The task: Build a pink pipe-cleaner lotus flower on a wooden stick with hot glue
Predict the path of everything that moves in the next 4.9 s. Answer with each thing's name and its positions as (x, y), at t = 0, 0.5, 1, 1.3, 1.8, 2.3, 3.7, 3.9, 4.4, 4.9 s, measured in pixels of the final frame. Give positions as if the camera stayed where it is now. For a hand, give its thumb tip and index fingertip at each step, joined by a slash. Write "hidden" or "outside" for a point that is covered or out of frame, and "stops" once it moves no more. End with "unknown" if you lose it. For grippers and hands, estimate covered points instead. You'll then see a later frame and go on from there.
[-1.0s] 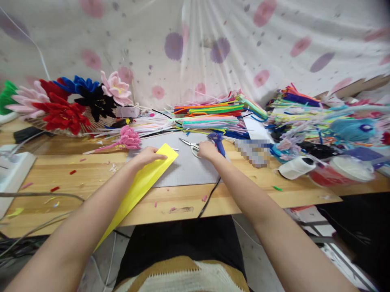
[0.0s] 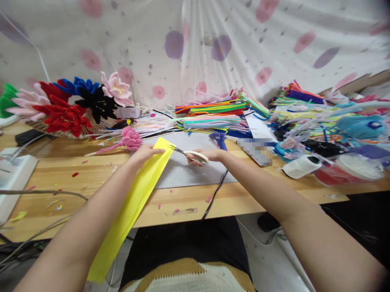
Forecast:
long yellow paper strip: (131, 207) (130, 208) (130, 210) (129, 210) (128, 210) (132, 210) (139, 209) (138, 208) (142, 209) (142, 204)
white-handled scissors: (190, 154) (188, 154) (187, 154) (187, 153) (187, 153) (186, 152) (191, 145) (185, 143) (189, 146) (196, 154)
left hand: (167, 152)/(165, 152) (167, 152)/(164, 154) (166, 153)/(164, 155) (167, 153)/(164, 155) (166, 154)/(165, 156) (170, 154)/(168, 156) (178, 154)/(175, 156) (179, 154)/(175, 156) (174, 160)/(171, 159) (172, 157)/(170, 157)
right hand: (186, 157)/(189, 163) (185, 159)/(188, 162) (185, 159)/(188, 161) (185, 159)/(190, 161) (186, 161)/(192, 161) (182, 159)/(189, 161) (184, 149)/(189, 154) (176, 154)/(182, 150) (184, 152)/(187, 152) (194, 158)/(197, 161)

